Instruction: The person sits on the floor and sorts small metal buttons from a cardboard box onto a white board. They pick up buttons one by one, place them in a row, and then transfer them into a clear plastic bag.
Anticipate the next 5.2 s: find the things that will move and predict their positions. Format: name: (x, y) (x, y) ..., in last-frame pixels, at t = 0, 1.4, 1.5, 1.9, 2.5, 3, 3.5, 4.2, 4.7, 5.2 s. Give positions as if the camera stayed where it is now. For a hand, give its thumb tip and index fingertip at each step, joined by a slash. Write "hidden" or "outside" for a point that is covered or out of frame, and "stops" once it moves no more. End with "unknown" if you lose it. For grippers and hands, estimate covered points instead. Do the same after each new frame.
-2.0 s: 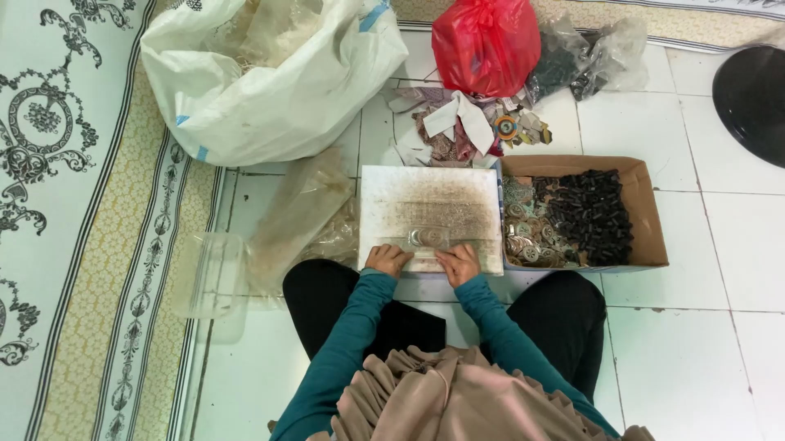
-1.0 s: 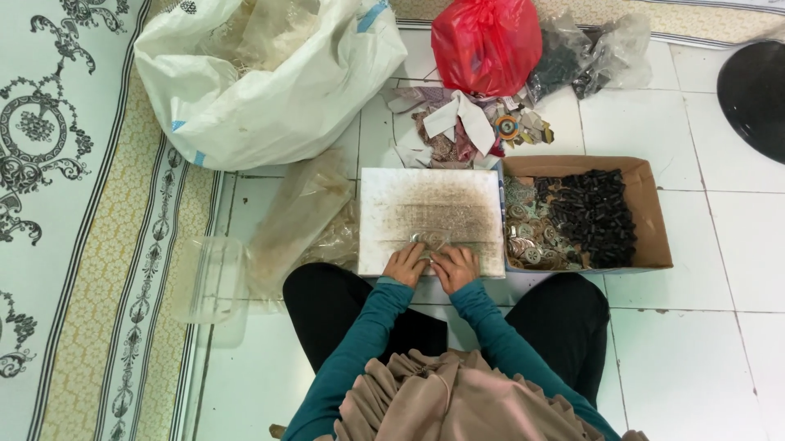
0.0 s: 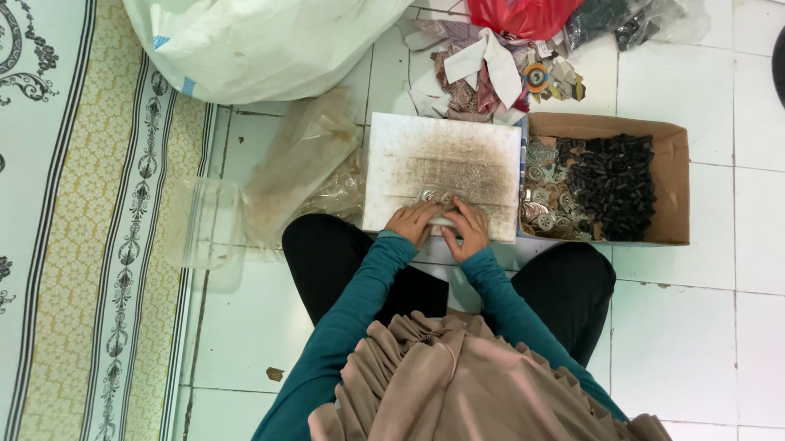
small clear plastic bag with metal buttons: (438, 206) (442, 206) (442, 206) (446, 204) (441, 204) (429, 202) (424, 195) (313, 205) (262, 236) (236, 261)
left hand: (431, 225)/(440, 207) (433, 222)/(432, 220) (432, 221)/(432, 217) (432, 220)/(433, 213) (430, 222)/(425, 214) (417, 211)/(414, 208) (408, 199)/(403, 191) (294, 213)/(301, 210) (258, 252)/(250, 248) (237, 270)/(233, 271)
right hand: (442, 227)/(443, 213) (449, 220)/(450, 212) (448, 220)/(450, 210) (450, 220)/(448, 214) (445, 226)/(446, 222) (435, 215)/(435, 182) (422, 202)/(428, 183) (322, 199)/(309, 191) (265, 220)/(252, 222) (233, 243)/(209, 247)

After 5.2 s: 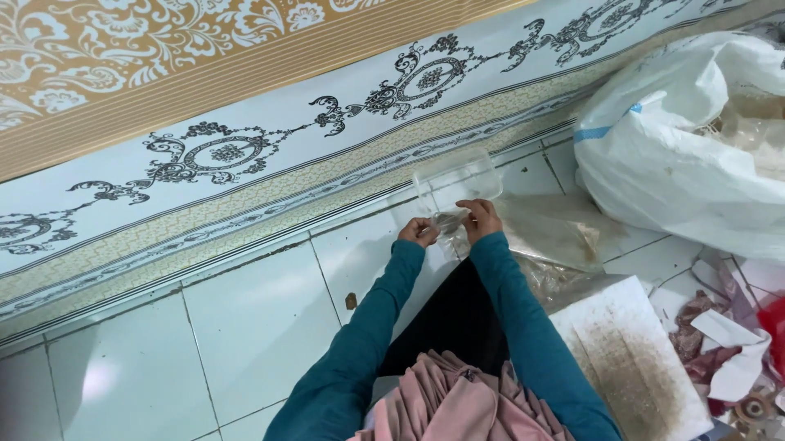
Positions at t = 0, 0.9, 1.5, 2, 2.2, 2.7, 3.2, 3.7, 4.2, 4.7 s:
small clear plastic bag with metal buttons: (449, 224) (411, 215) (391, 216) (391, 213) (390, 211) (386, 208) (387, 208) (387, 208) (391, 211) (425, 210)
left hand: (438, 227)/(431, 223) (407, 201)/(403, 202) (384, 206)/(378, 216) (388, 203)/(380, 204) (395, 206)/(385, 199) (391, 214)/(380, 204) (387, 221)/(381, 195) (387, 227)/(380, 195) (390, 229)/(383, 196) (424, 225)/(421, 194)
right hand: (467, 216)/(459, 202) (426, 202)/(420, 196) (403, 213)/(403, 210) (406, 205)/(404, 200) (403, 204)/(402, 201) (398, 210)/(394, 206) (400, 204)/(407, 207) (399, 207)/(404, 205) (404, 212)/(406, 208) (442, 215)/(444, 211)

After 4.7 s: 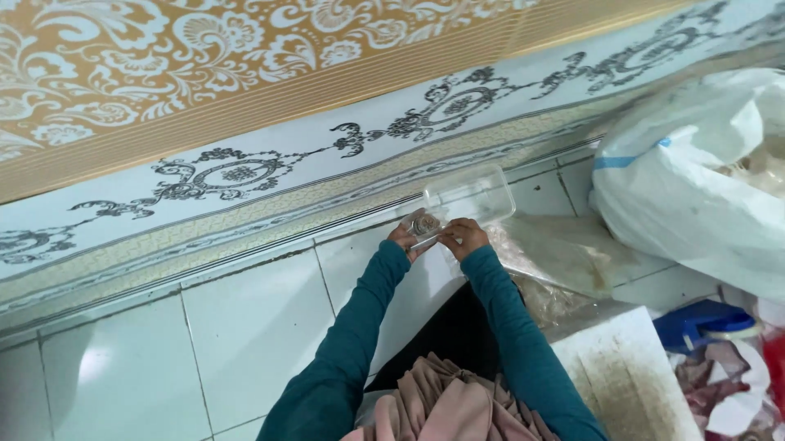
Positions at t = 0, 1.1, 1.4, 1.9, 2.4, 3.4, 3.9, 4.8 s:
small clear plastic bag with metal buttons: (424, 228) (600, 365) (606, 370) (612, 372) (616, 381) (614, 374) (606, 381) (695, 397)
left hand: (422, 243)/(421, 210) (581, 347)/(594, 336) (588, 377)/(599, 367) (592, 373)/(603, 367) (578, 375)/(588, 375) (567, 379)/(574, 377) (571, 381)/(575, 376) (666, 399)/(670, 370)
right hand: (441, 235)/(443, 231) (593, 384)/(596, 382) (600, 383)/(602, 381) (607, 385)/(623, 378) (598, 407)/(602, 402) (606, 376)/(626, 364) (622, 385)/(629, 381) (712, 407)/(719, 407)

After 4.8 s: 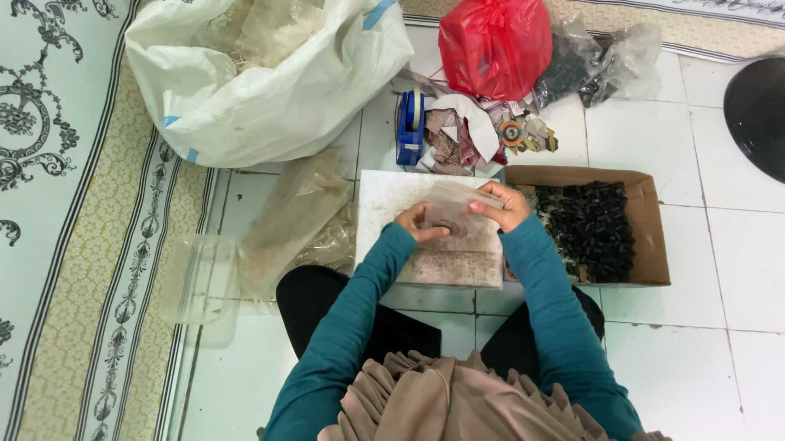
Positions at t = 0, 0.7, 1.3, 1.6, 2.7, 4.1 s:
small clear plastic bag with metal buttons: (459, 208) (432, 223) (447, 228) (440, 237) (443, 242) (423, 239)
left hand: (453, 230)/(442, 205) (434, 244)/(422, 236) (442, 249)/(440, 246) (434, 252)/(425, 246) (438, 260)/(438, 251) (404, 252)/(402, 254)
right hand: (463, 207)/(467, 200) (438, 247)/(442, 233) (453, 251)/(457, 256) (453, 247)/(460, 247) (440, 235)/(444, 229) (437, 255)/(440, 256)

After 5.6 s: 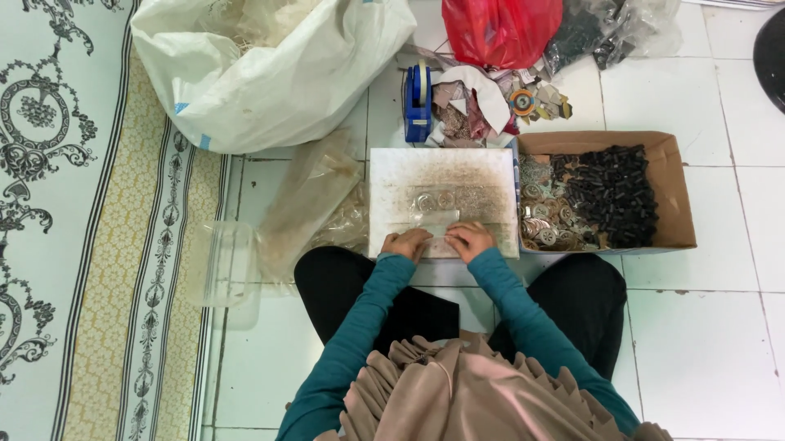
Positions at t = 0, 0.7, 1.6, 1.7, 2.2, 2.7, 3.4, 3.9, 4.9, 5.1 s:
left hand: (426, 242)/(429, 234) (431, 231)/(438, 222) (431, 230)/(432, 226) (428, 235)/(430, 231) (417, 236)/(414, 237) (413, 235)/(407, 234) (421, 236)/(417, 232) (415, 234)/(410, 235) (421, 231)/(418, 227) (417, 228)/(418, 221)
right hand: (447, 237)/(446, 235) (444, 218)/(443, 210) (447, 233)/(450, 229) (447, 236)/(448, 234) (452, 234)/(455, 232) (453, 231)/(459, 227) (452, 233)/(455, 229) (453, 229)/(459, 227) (453, 225)/(456, 224) (450, 223)/(456, 220)

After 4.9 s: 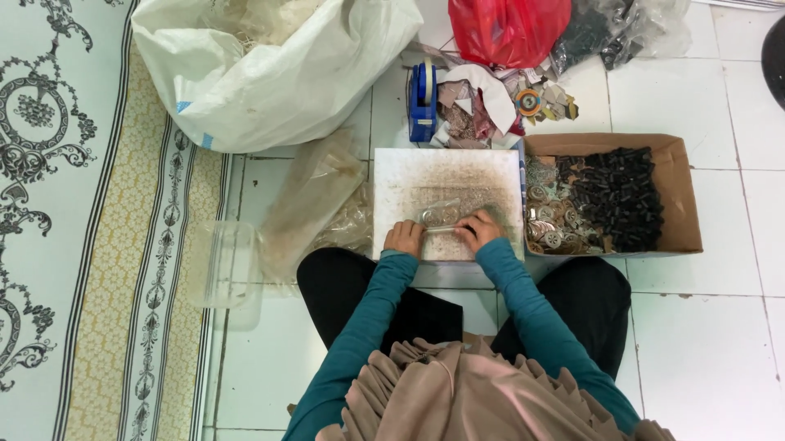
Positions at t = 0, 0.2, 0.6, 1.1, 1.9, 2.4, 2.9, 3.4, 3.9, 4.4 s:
small clear plastic bag with metal buttons: (442, 219) (441, 217) (440, 218) (436, 212) (433, 205) stops
blue tape dispenser: (422, 100) (422, 100) (422, 100) (422, 100) (408, 110) (405, 129) stops
left hand: (424, 233)/(421, 230) (420, 230)/(422, 224) (421, 229)/(437, 226) (415, 225)/(428, 224) (414, 216)/(431, 211) stops
right hand: (456, 228)/(459, 226) (453, 225)/(460, 222) (451, 225)/(460, 222) (446, 157)/(451, 153) (420, 139)/(424, 114) (452, 135)/(446, 108) (452, 139)/(468, 132) (471, 121)/(459, 113) (445, 121)/(447, 122) (447, 120)/(447, 121)

